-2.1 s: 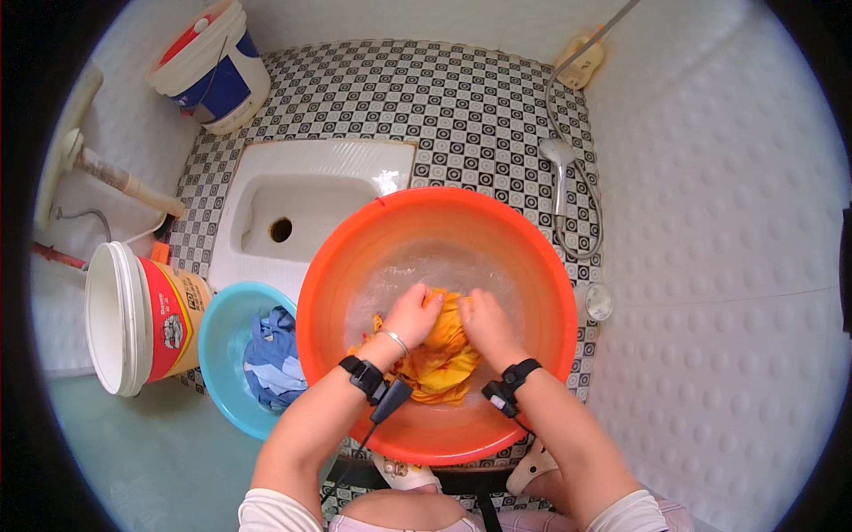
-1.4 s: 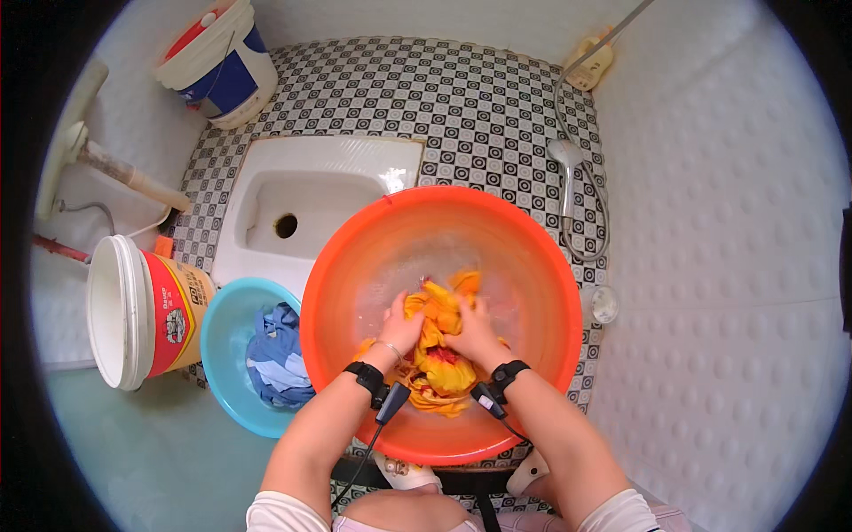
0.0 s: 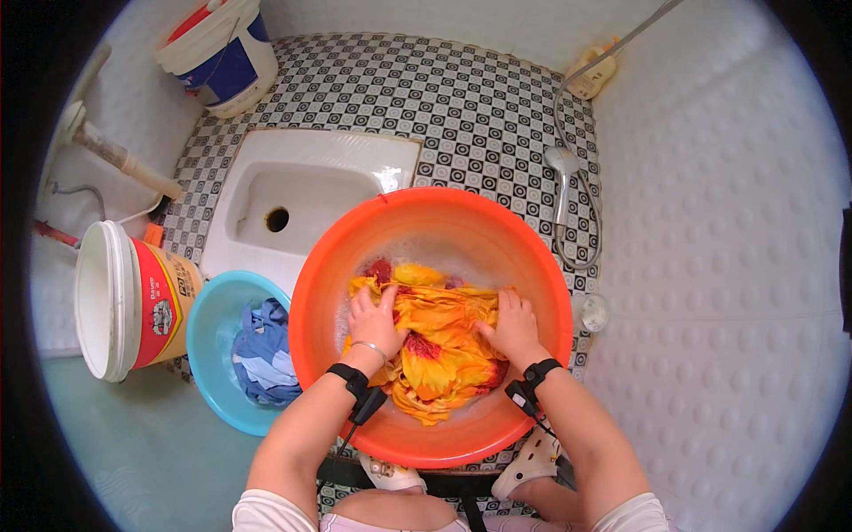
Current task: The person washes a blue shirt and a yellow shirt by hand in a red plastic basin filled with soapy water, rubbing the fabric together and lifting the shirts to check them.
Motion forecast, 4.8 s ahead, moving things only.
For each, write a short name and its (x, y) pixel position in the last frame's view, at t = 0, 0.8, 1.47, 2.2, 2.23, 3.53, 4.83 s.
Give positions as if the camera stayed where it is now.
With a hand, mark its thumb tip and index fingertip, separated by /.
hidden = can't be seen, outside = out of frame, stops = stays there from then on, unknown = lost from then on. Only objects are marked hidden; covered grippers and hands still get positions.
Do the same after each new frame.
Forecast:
yellow shirt with red print: (434, 339) (421, 369) (430, 351) (407, 373) (415, 372) (431, 338) (429, 341)
left hand: (406, 333)/(393, 296) (408, 290)/(426, 296) (434, 375)/(415, 319) (386, 316)/(393, 314) (383, 315)/(394, 313) (404, 344)/(396, 295) (415, 339)/(405, 299)
right hand: (472, 326)/(491, 294) (411, 318)/(417, 310) (428, 332)/(429, 287) (390, 328)/(396, 320) (388, 327)/(395, 321) (469, 300)/(469, 261) (465, 331)/(475, 286)

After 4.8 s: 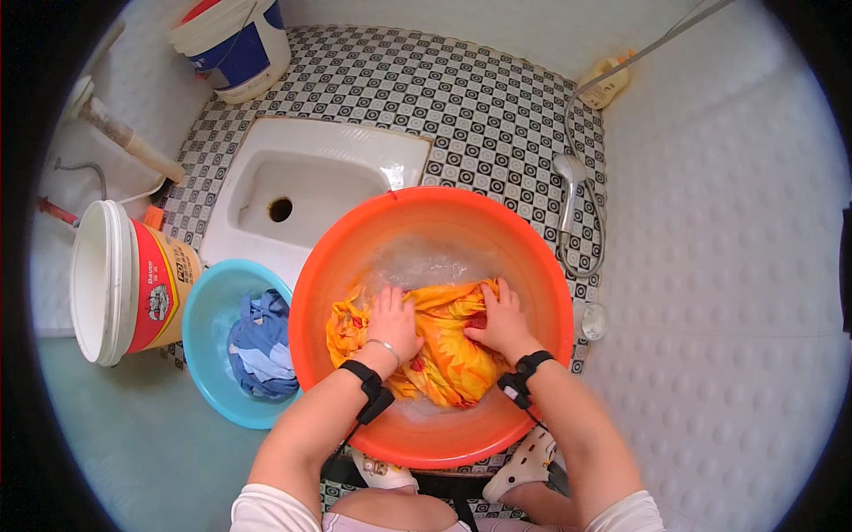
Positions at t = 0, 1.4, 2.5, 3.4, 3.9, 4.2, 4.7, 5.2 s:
yellow shirt with red print: (433, 340) (428, 335) (439, 319) (418, 373) (412, 373) (410, 371) (444, 322) (411, 351)
left hand: (418, 337)/(411, 297) (438, 301)/(436, 286) (430, 328)/(414, 312) (431, 404)/(418, 378) (419, 387)/(403, 369) (420, 354)/(407, 348) (419, 301)/(408, 300) (406, 373)/(398, 334)
right hand: (469, 332)/(482, 288) (479, 290)/(488, 276) (478, 331)/(484, 312) (443, 415)/(428, 376) (429, 382)/(424, 357) (430, 358)/(424, 339) (453, 281)/(470, 266) (431, 376)/(437, 371)

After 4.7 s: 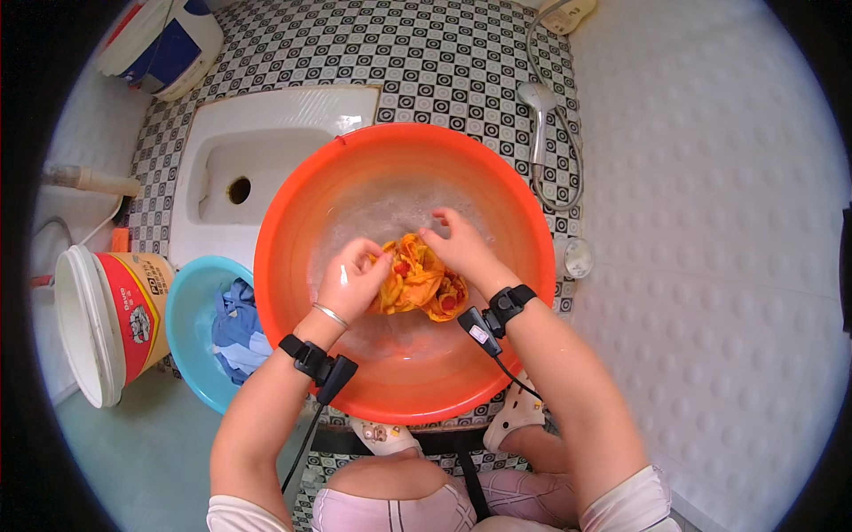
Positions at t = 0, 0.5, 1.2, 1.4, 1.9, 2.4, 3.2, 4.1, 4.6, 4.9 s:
yellow shirt with red print: (417, 278) (389, 313) (397, 329) (399, 321) (404, 321) (436, 300) (418, 278) (424, 305) (417, 313) (418, 313)
left hand: (386, 260)/(375, 261) (388, 336)/(374, 296) (385, 344)/(379, 309) (381, 317)/(360, 293) (370, 296)/(378, 291) (434, 288)/(413, 261) (417, 294)/(401, 283) (428, 306)/(419, 286) (407, 273)/(413, 258) (422, 278)/(428, 267)
right hand: (420, 233)/(438, 213) (412, 337)/(418, 330) (403, 341)/(406, 325) (415, 302)/(427, 278) (434, 315)/(422, 298) (465, 283)/(435, 253) (467, 266)/(431, 250) (431, 335)/(427, 283) (428, 345)/(428, 319) (423, 350)/(424, 323)

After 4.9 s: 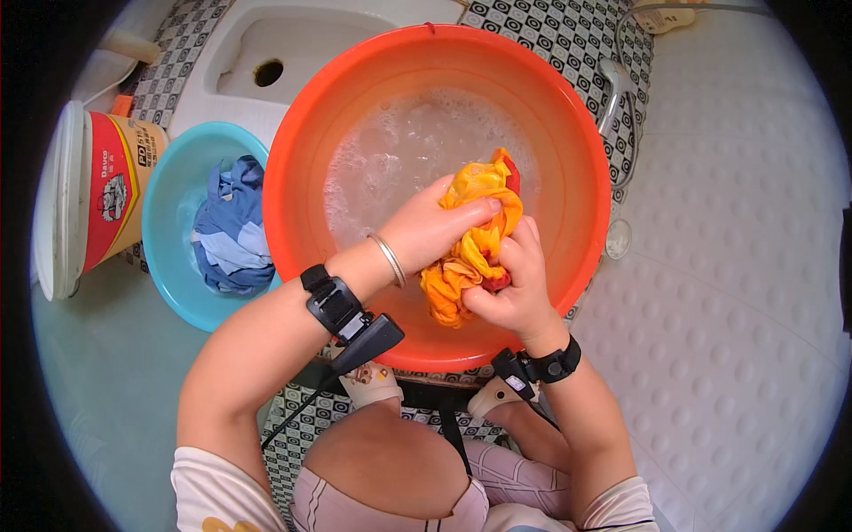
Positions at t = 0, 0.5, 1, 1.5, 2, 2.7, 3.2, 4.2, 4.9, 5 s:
yellow shirt with red print: (474, 239) (467, 217) (484, 215) (439, 232) (424, 223) (451, 195) (477, 207) (416, 191) (430, 197) (429, 199)
left hand: (495, 200)/(496, 192) (479, 220)/(476, 190) (468, 272)/(495, 259) (448, 248)/(441, 218) (421, 266)/(433, 210) (418, 145)/(454, 165) (470, 154)/(460, 147) (406, 154)/(417, 161) (430, 202)/(409, 163) (429, 212)/(412, 170)
right hand: (466, 285)/(479, 253) (529, 212)/(529, 198) (540, 185)/(510, 178) (470, 230)/(479, 189) (410, 295)/(429, 222) (460, 176)/(481, 143) (512, 176)/(501, 165) (403, 219)/(415, 195) (445, 202)/(477, 169) (435, 212)/(462, 173)

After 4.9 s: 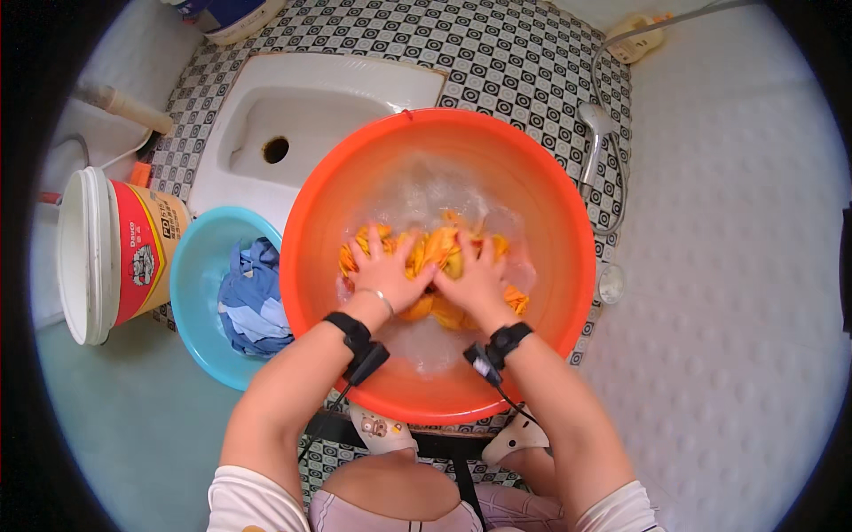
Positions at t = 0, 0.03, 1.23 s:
yellow shirt with red print: (431, 266) (431, 268) (448, 256)
left hand: (430, 272)/(410, 236) (431, 281)/(413, 243) (416, 244)/(386, 236)
right hand: (446, 269)/(473, 234) (437, 280)/(460, 241) (496, 281)/(501, 251)

